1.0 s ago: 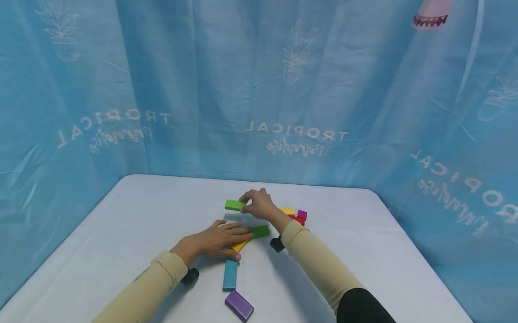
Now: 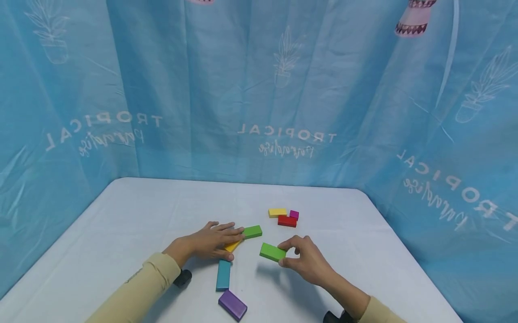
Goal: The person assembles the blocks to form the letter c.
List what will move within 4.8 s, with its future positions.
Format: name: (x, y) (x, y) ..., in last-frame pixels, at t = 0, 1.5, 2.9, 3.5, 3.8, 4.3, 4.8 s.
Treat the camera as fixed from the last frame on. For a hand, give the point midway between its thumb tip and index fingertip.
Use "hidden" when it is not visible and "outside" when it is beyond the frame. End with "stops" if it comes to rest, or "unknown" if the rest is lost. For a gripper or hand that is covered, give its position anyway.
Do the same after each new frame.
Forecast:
light green rectangular block: (273, 253) (262, 317) stops
right hand: (272, 254) (265, 315) (261, 317) (267, 302) (277, 252) (281, 220) (285, 219)

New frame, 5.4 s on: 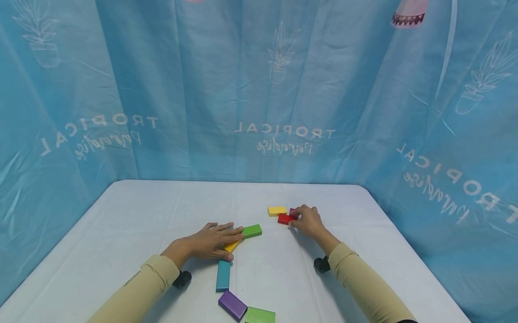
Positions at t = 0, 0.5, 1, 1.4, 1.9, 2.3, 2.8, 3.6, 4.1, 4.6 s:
red rectangular block: (287, 220) (288, 220) (288, 219) (280, 223) (274, 230) stops
right hand: (285, 219) (288, 221) (287, 220) (280, 222) (274, 229) (272, 230) (271, 231) (271, 231) (271, 228) (275, 211)

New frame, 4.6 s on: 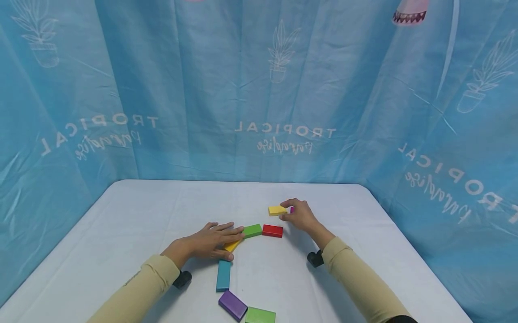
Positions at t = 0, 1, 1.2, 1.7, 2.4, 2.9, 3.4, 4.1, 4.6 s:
yellow rectangular block: (278, 211) (278, 211) (277, 212) (278, 212) (279, 212) (286, 241) (293, 290) (292, 311) (291, 312)
right hand: (275, 211) (275, 207) (275, 209) (275, 211) (277, 211) (285, 240) (290, 286) (292, 309) (289, 309)

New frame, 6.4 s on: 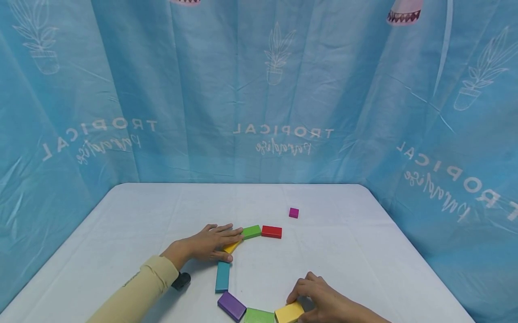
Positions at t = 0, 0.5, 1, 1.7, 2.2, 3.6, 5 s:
small magenta cube: (294, 213) (294, 213) (294, 213) (294, 213) (293, 213) (295, 224) (304, 301)
right hand: (286, 311) (285, 285) (285, 237) (289, 212) (289, 210) (290, 225) (297, 300)

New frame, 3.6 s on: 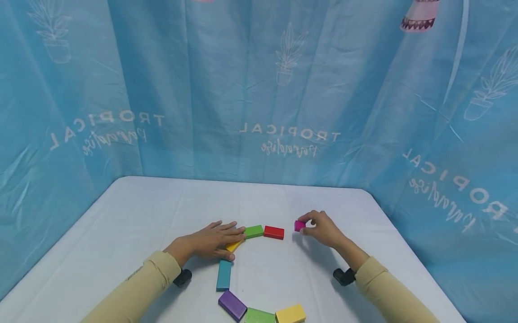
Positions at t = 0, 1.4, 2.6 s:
small magenta cube: (300, 226) (309, 304) hidden
right hand: (293, 226) (300, 302) unknown

